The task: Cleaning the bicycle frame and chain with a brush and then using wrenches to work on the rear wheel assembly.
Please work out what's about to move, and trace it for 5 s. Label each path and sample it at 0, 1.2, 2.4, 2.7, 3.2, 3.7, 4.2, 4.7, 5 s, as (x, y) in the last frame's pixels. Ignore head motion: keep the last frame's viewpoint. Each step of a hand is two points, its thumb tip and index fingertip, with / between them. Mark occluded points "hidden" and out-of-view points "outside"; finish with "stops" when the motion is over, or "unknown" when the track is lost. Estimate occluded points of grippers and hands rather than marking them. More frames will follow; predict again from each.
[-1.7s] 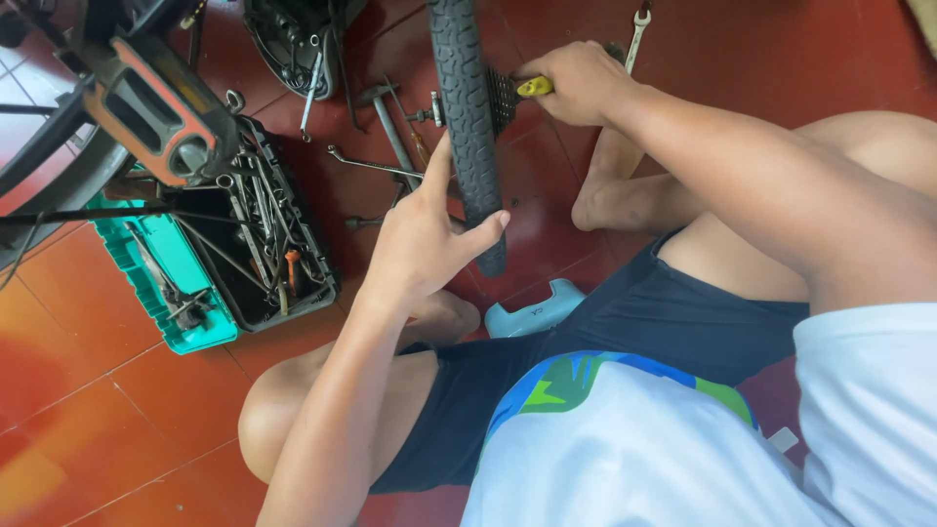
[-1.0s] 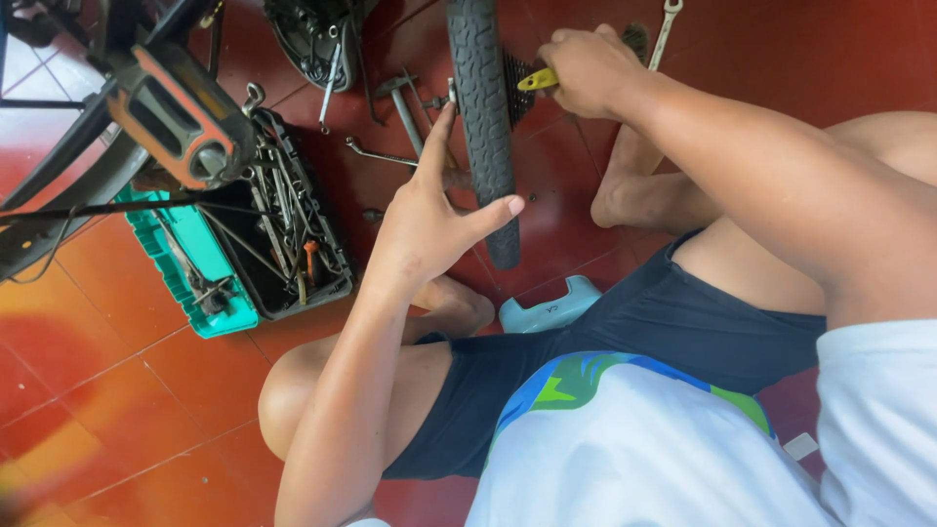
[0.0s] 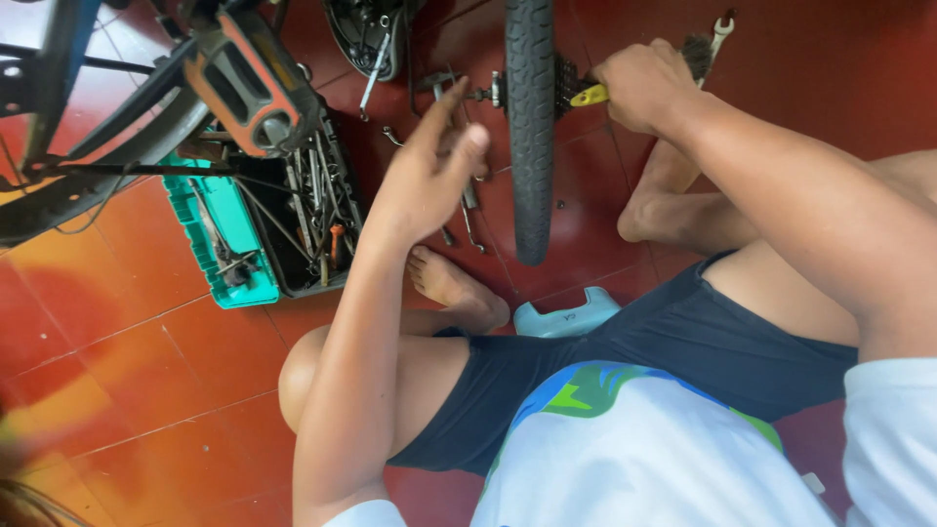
bicycle rear wheel: (530, 91) (560, 96) (543, 98) (553, 101) (557, 103) (559, 100) (557, 90) (555, 85) (544, 97)
yellow-handled brush: (635, 79) (666, 78) (647, 77) (659, 80) (660, 81) (658, 79) (651, 75) (654, 65) (634, 79)
slim silver offset ring wrench: (398, 142) (398, 142) (398, 142) (416, 149) (436, 157) (436, 161) (455, 161) (431, 165) (415, 196)
left hand: (486, 144)/(464, 89) (494, 112)/(491, 101) (480, 107)/(478, 107) (475, 114)/(465, 75) (453, 176)/(449, 161) (451, 145)/(450, 151) (464, 149)/(463, 144) (439, 158)/(436, 148) (429, 184)/(426, 175)
right hand: (624, 97)/(617, 101) (632, 99)/(636, 104) (624, 89)/(624, 97) (627, 100)/(629, 102) (635, 103)/(633, 103) (636, 102)/(631, 101) (635, 92)/(634, 93) (631, 87)/(633, 89) (624, 95)/(621, 96)

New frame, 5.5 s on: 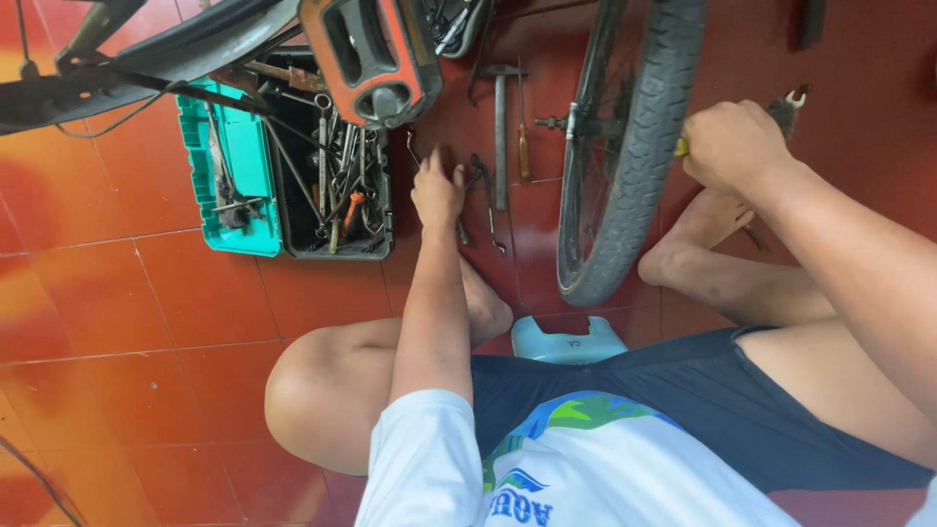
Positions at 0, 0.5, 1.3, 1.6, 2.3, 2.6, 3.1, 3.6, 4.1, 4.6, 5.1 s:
bicycle rear wheel: (622, 127) (633, 126) (640, 115) (622, 111) (640, 116) (635, 111) (647, 111) (642, 117) (641, 118) (630, 120) (581, 128)
yellow-handled brush: (729, 135) (742, 137) (767, 118) (749, 117) (740, 120) (741, 116) (749, 120) (749, 125) (747, 127) (745, 129) (704, 135)
left hand: (459, 168)/(439, 146) (398, 136)/(394, 126) (376, 168)/(384, 181) (376, 169)/(386, 186) (378, 171)/(387, 186) (378, 171)/(387, 187) (342, 185)/(328, 186) (373, 178)/(350, 170) (380, 176)/(371, 172) (369, 167)/(351, 165) (436, 174)/(426, 175)
right hand: (703, 151)/(707, 152) (715, 158)/(723, 159) (696, 137)/(724, 140) (705, 143)/(716, 140) (691, 141)/(709, 140) (692, 142)/(710, 140) (699, 152)/(716, 149) (703, 163)/(717, 159) (707, 171)/(721, 166) (699, 160)/(713, 155) (681, 161)/(679, 152)

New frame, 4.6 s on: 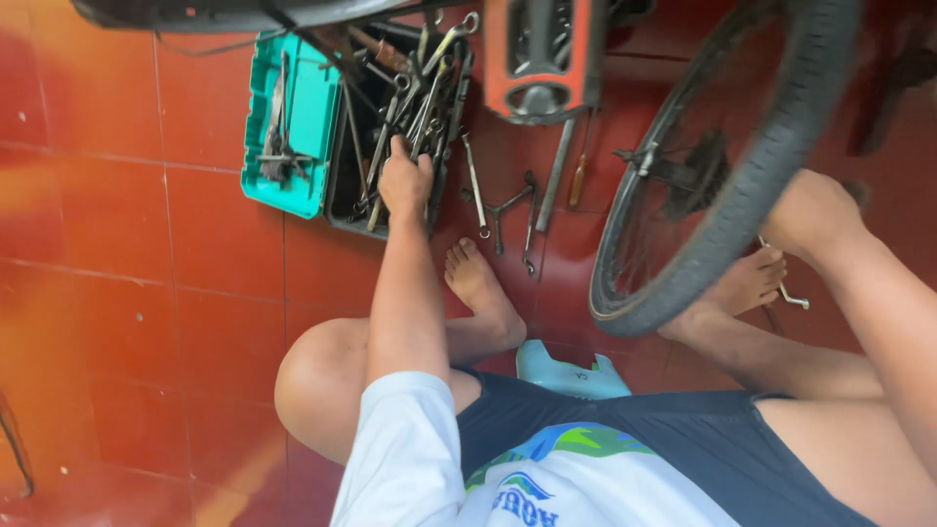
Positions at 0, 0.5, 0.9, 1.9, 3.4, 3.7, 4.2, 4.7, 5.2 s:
bicycle rear wheel: (700, 173) (654, 171) (681, 168) (706, 172) (686, 170) (684, 168) (678, 173) (688, 170) (690, 175)
yellow-handled brush: (813, 208) (773, 204) (788, 196) (810, 203) (787, 199) (785, 201) (775, 211) (787, 202) (796, 206)
large silver offset ring wrench: hidden (508, 161) (558, 211) (565, 209) (541, 221) (533, 214) (532, 242) (547, 216) (512, 205)
left hand: (427, 159)/(408, 152) (510, 183)/(493, 181) (553, 241)/(541, 245) (552, 236)/(544, 237) (574, 259)/(578, 206) (546, 231)/(544, 218) (554, 205)/(555, 216) (554, 211)/(554, 230) (514, 210)/(510, 213)
right hand: (761, 226)/(774, 224) (745, 223)/(742, 214) (764, 212)/(743, 190) (757, 209)/(771, 219) (756, 209)/(762, 213) (752, 215)/(757, 214) (753, 227)/(743, 217) (758, 217)/(756, 213) (755, 218)/(767, 230)

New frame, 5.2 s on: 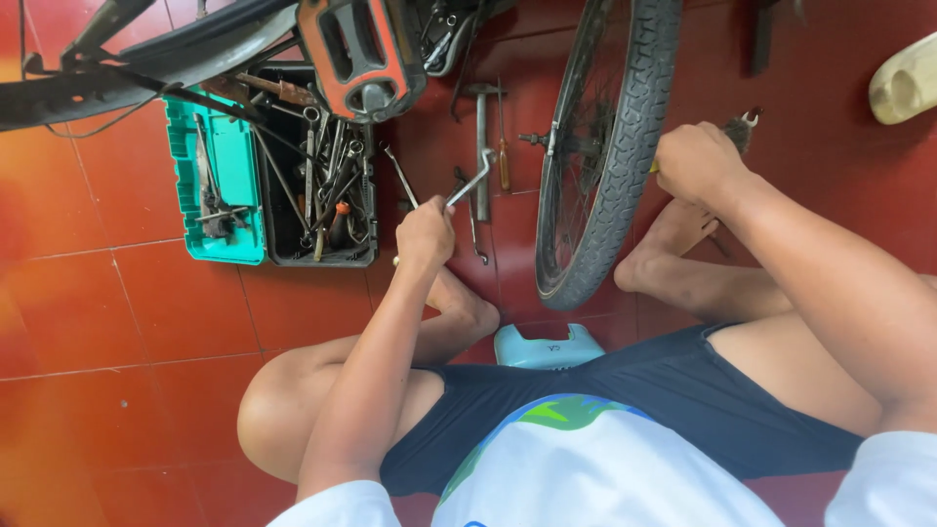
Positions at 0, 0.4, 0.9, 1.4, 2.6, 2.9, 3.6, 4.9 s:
bicycle rear wheel: (602, 143) (604, 153) (609, 152) (611, 152) (592, 160) (588, 157) (596, 158) (575, 154)
yellow-handled brush: (698, 151) (702, 160) (707, 164) (708, 160) (690, 166) (684, 163) (692, 164) (711, 168)
large silver offset ring wrench: (447, 205) (491, 217) (488, 215) (491, 194) (497, 205) (499, 205) (500, 206) (494, 197)
left hand: (449, 209)/(448, 213) (495, 199)/(500, 236) (490, 198)/(489, 241) (492, 184)/(483, 232) (499, 197)/(500, 243) (498, 199)/(507, 248) (499, 198)/(510, 227) (491, 189)/(498, 207)
right hand: (668, 169)/(680, 178) (679, 186)/(684, 183) (680, 186)/(680, 184) (669, 175)/(682, 181) (664, 186)/(662, 183) (658, 182)/(658, 181) (660, 176)/(665, 182) (664, 165)/(665, 152)

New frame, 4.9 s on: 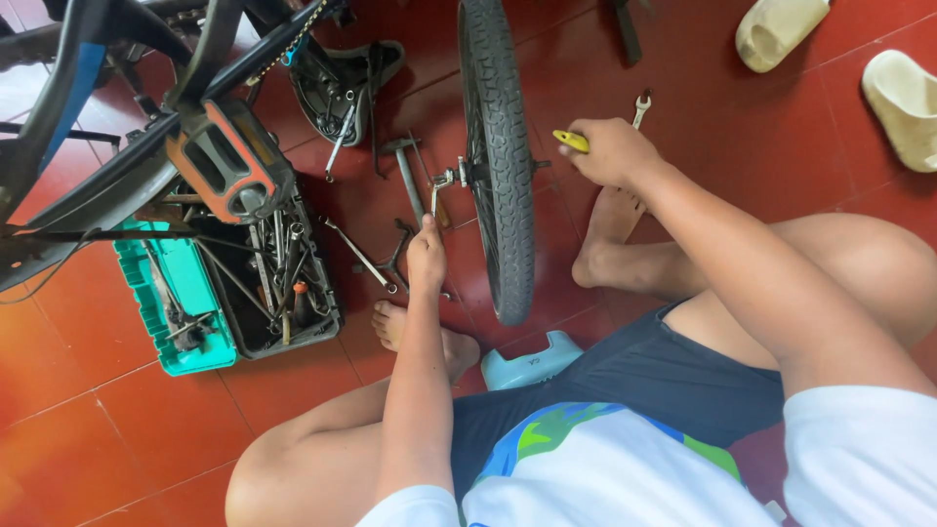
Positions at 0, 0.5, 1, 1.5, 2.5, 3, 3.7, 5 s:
bicycle rear wheel: (496, 167) (477, 182) (478, 180) (512, 158) (517, 163) (514, 161) (518, 161) (491, 169)
yellow-handled brush: (600, 151) (578, 253) (543, 260) stops
large silver offset ring wrench: (435, 225) (435, 235) (434, 232) (445, 220) (455, 233) (460, 229) (457, 220) (446, 244)
left hand: (427, 219)/(443, 233) (426, 226)/(447, 252) (427, 220)/(444, 248) (438, 217)/(464, 237) (455, 229)/(469, 254) (458, 230)/(476, 254) (476, 187)/(467, 199) (442, 200)/(452, 202)
right hand: (574, 157)/(573, 145) (556, 260)/(557, 256) (559, 142)/(557, 130) (524, 142)/(525, 150) (538, 136)/(539, 144) (535, 141)/(537, 148) (535, 145)/(539, 150) (525, 131)/(530, 150)

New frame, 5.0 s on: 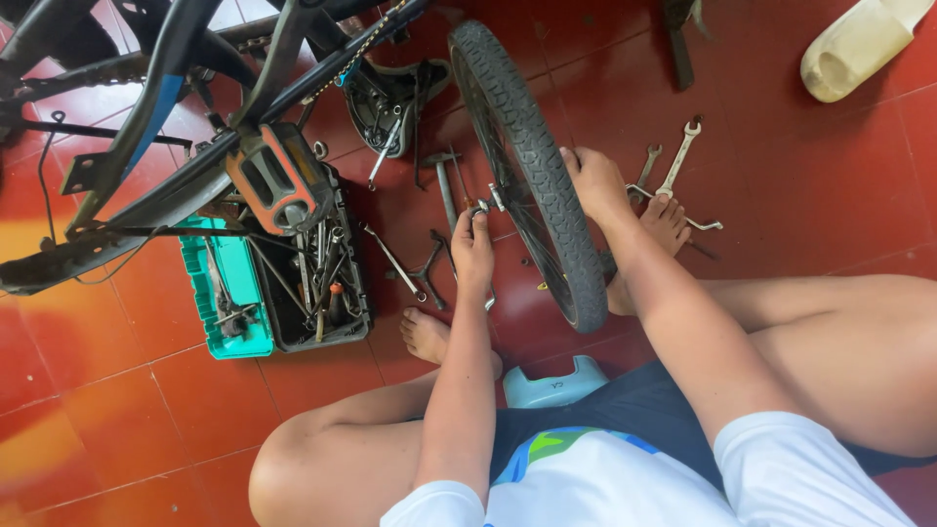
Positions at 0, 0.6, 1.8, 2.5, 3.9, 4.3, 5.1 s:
bicycle rear wheel: (529, 184) (521, 181) (503, 205) (490, 201) (507, 198) (505, 196) (491, 199)
large silver offset ring wrench: (480, 255) (483, 260) (481, 289) (472, 293) (466, 283) (473, 282) (470, 291)
short dark open-end wrench: (646, 171) (646, 171) (633, 179) (600, 164) (565, 179) (576, 176) (602, 168)
left hand: (480, 212)/(489, 214) (475, 210)/(487, 215) (471, 229)/(481, 241) (462, 227)/(472, 231) (459, 224)/(470, 231) (462, 221)/(475, 231) (460, 224)/(473, 243)
right hand: (565, 150)/(569, 167) (566, 145)/(568, 149) (622, 188)/(633, 187) (605, 173)/(600, 165) (568, 184)/(568, 184) (548, 181)/(550, 189) (596, 169)/(606, 157)

